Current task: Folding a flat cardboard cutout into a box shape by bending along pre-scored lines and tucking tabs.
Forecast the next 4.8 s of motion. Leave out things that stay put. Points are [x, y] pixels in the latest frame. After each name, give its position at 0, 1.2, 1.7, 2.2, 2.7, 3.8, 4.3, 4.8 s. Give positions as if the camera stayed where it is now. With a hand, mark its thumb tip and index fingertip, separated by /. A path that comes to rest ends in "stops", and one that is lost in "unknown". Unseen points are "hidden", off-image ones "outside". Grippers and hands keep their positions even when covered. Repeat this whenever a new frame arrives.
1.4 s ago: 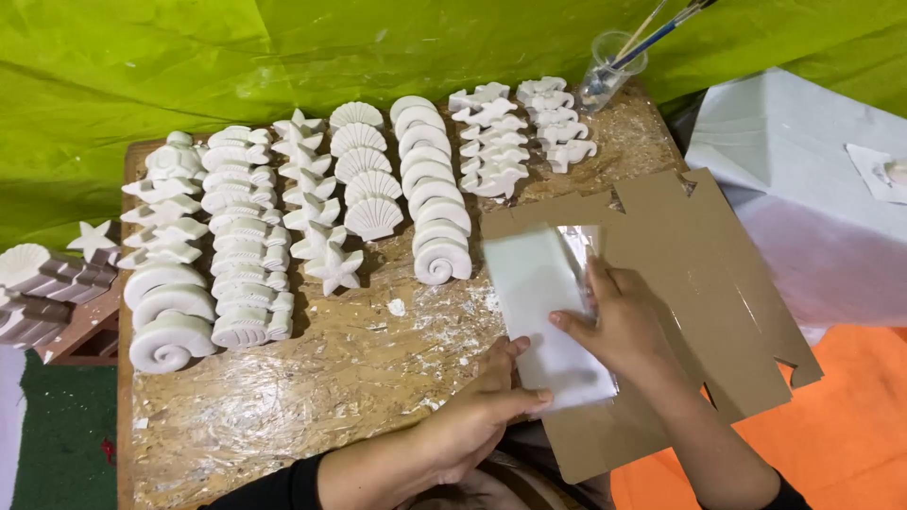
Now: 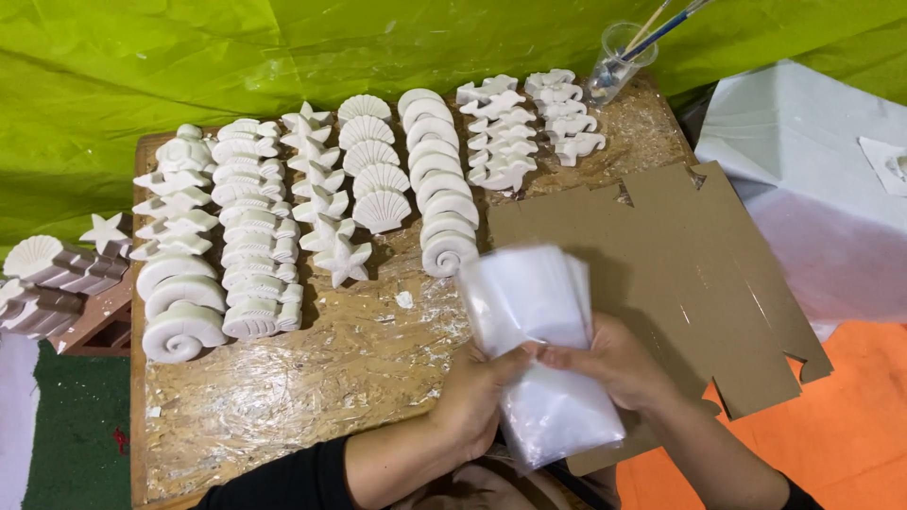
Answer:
stack of clear plastic bags: [541, 354] [583, 342] [561, 321] [550, 315] [550, 343] [394, 355] [340, 335] [379, 336]
brown cardboard box cutout: [655, 305] [655, 305] [638, 309] [634, 311] [715, 282] [503, 263] [474, 231] [508, 244]
brown cardboard box cutout: hidden hidden hidden hidden hidden [776, 350] [810, 312] [888, 204]
left hand: [537, 349]/[533, 327] [568, 325]/[569, 316] [550, 320]/[546, 299] [543, 315]/[540, 294] [541, 339]/[544, 332] [369, 340]/[347, 327] [321, 330]/[285, 312] [368, 334]/[333, 310]
right hand: [543, 359]/[538, 337] [590, 346]/[587, 331] [783, 342]/[784, 345] [795, 327]/[796, 311] outside [807, 321]/[783, 310] [902, 346]/[900, 321] outside

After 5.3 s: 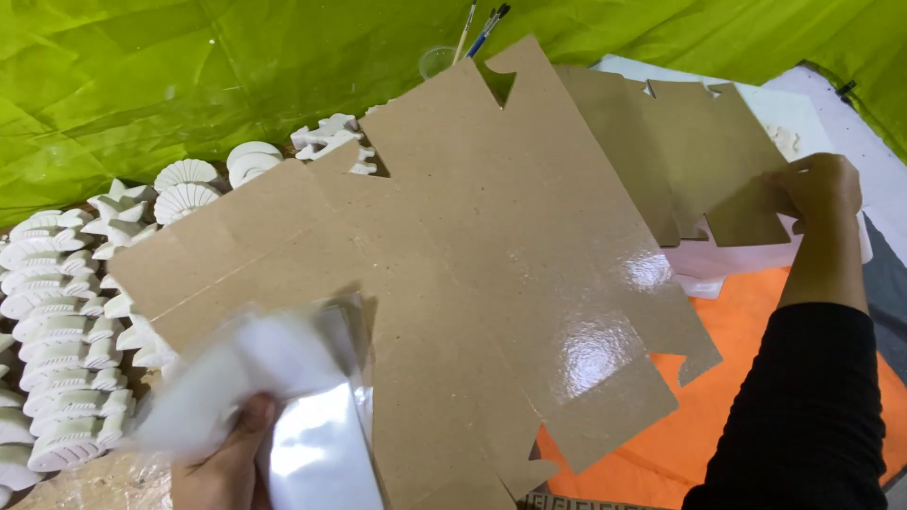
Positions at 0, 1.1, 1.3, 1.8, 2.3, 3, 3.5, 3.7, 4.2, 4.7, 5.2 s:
stack of clear plastic bags: [283, 394] [303, 460] [294, 462] [406, 366] [615, 201] [654, 157] [661, 154] [672, 151] [692, 145] [691, 156] [691, 156]
brown cardboard box cutout: [439, 290] [516, 358] [521, 343] [509, 343] [509, 343] [509, 343] [509, 343] [509, 343] [509, 343] [509, 343] [507, 352]
left hand: [267, 398]/[240, 381] [274, 466]/[269, 429] [268, 468]/[263, 429] [379, 367]/[390, 368] [541, 296]/[515, 255] [363, 419]/[354, 358] [360, 441]/[372, 413] [358, 444]/[372, 422] [356, 441]/[370, 415] [384, 473]/[379, 429] outside/[388, 464]
right hand: [759, 176]/[777, 181] [618, 334]/[614, 288] [626, 311]/[635, 258] [611, 324]/[576, 276] [627, 204]/[635, 198] [670, 150]/[717, 109] [680, 226]/[652, 193] [698, 229]/[668, 188] [735, 222]/[696, 185] [740, 259]/[717, 214] [636, 357]/[649, 345]

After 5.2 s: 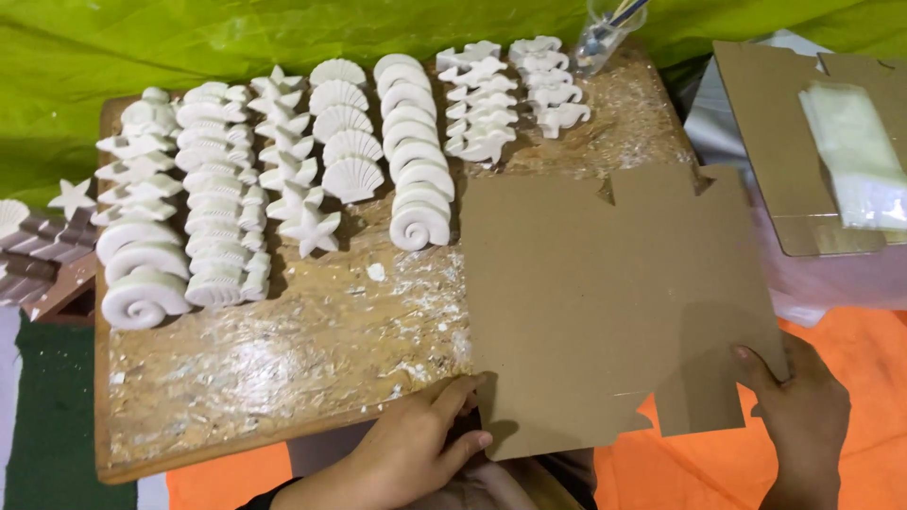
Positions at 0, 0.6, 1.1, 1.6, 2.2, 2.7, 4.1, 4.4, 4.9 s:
brown cardboard box cutout: [616, 309] [641, 343] [647, 313] [605, 306] [644, 331] [631, 333] [632, 347] stops
left hand: [487, 435]/[483, 379] [526, 406]/[488, 320] [511, 361]/[498, 289] [488, 369]/[485, 307] outside/[531, 507] [584, 200]/[591, 207] [608, 308]/[581, 232] [595, 307]/[549, 242] [577, 299]/[547, 244]
right hand: [747, 350]/[759, 343] [783, 396]/[788, 375] [787, 381]/[789, 355] [732, 350]/[741, 324] [770, 245]/[763, 226] [705, 202]/[692, 182] [629, 283]/[632, 226] [657, 276]/[668, 225] [640, 264]/[670, 216]

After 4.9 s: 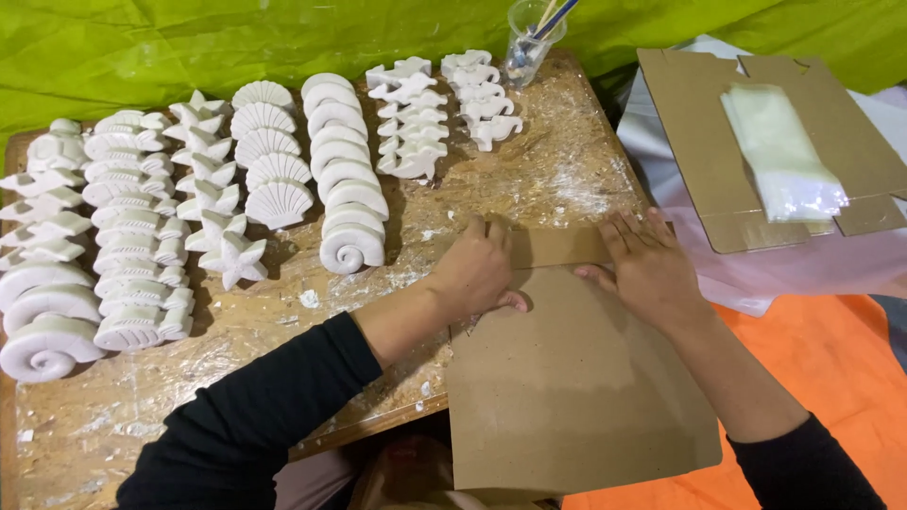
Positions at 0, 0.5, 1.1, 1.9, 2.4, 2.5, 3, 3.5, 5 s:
brown cardboard box cutout: [574, 347] [568, 330] [619, 258] [580, 324] [568, 343] [567, 340] [578, 360] [572, 356] [558, 358]
left hand: [517, 308]/[486, 255] [483, 215]/[519, 168] [490, 329]/[449, 225] [547, 334]/[525, 271] [547, 338]/[522, 277] [545, 331]/[520, 265] [587, 321]/[587, 304] [561, 341]/[568, 268] [534, 337]/[506, 255]
right hand: [578, 269]/[603, 220] [626, 213]/[621, 194] [763, 219]/[761, 206] [695, 225]/[693, 214] [692, 306]/[643, 273] [690, 313]/[642, 274] [636, 396]/[604, 353] [597, 385]/[604, 325] [612, 341]/[623, 288]

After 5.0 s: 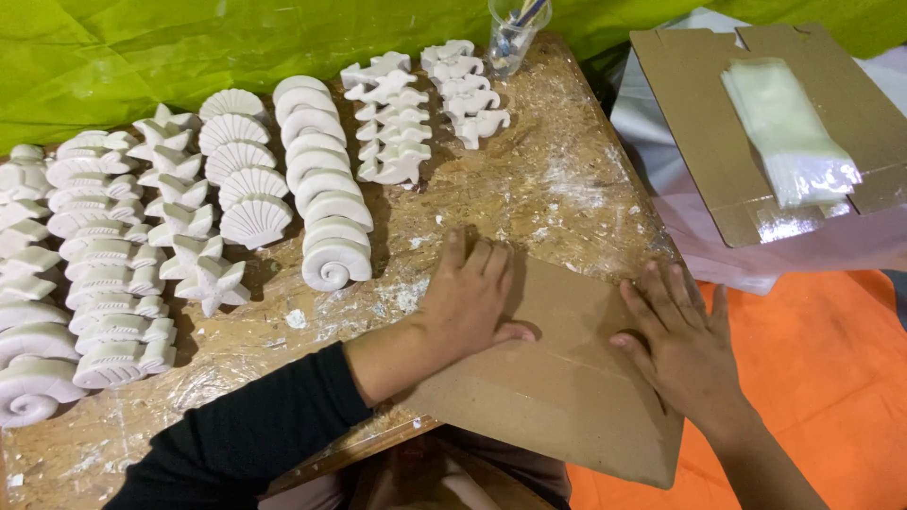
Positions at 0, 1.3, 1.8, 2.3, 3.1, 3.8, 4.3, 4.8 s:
brown cardboard box cutout: [560, 361] [555, 338] [553, 341] [546, 337] [539, 336] [538, 328] [537, 326] [530, 326]
left hand: [534, 341]/[501, 257] [500, 250]/[500, 249] [493, 265]/[491, 268] [481, 259]/[478, 259] [475, 253]/[468, 256] [480, 307]/[477, 258] [472, 461]/[481, 410] [487, 434]/[505, 413]
right hand: [615, 340]/[625, 284] [519, 257]/[509, 242] [533, 262]/[531, 263] [570, 259]/[573, 254] [616, 251]/[613, 253] [597, 321]/[586, 250] [569, 368]/[557, 285] [567, 372]/[518, 306]

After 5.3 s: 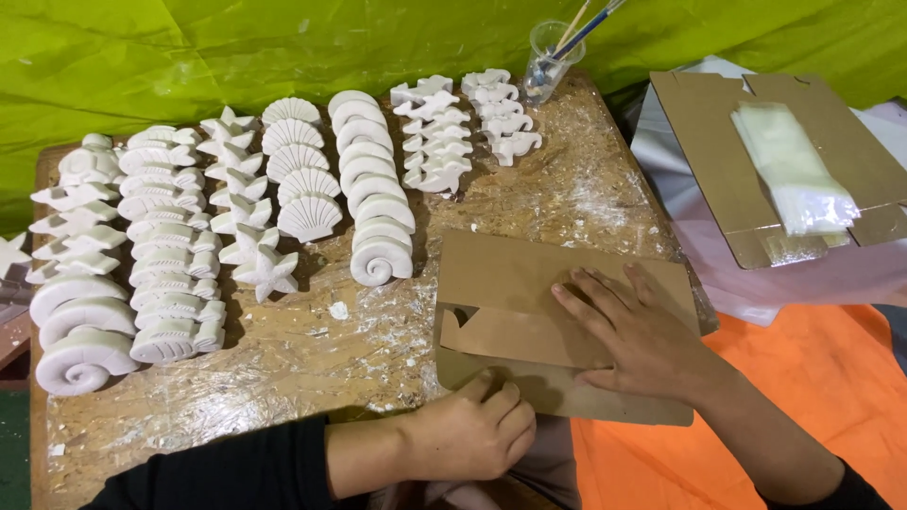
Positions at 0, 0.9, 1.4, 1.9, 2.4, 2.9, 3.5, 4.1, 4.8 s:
brown cardboard box cutout: [564, 326] [562, 304] [563, 301] [568, 300] [561, 324] [550, 343] [552, 348] stops
left hand: [523, 419]/[521, 419] [555, 364]/[543, 288] [551, 366]/[536, 295] [555, 356]/[546, 328] [531, 433]/[528, 401] [498, 482]/[504, 429] [523, 311]/[529, 271] [534, 334]/[529, 274] [535, 330]/[534, 269]
right hand: [581, 376]/[558, 289] [658, 313]/[619, 294] [595, 241]/[579, 239] [564, 226]/[563, 226] [559, 267]/[546, 244] [544, 315]/[538, 273] [540, 323]/[539, 282] [553, 333]/[564, 277] [617, 295]/[613, 283]

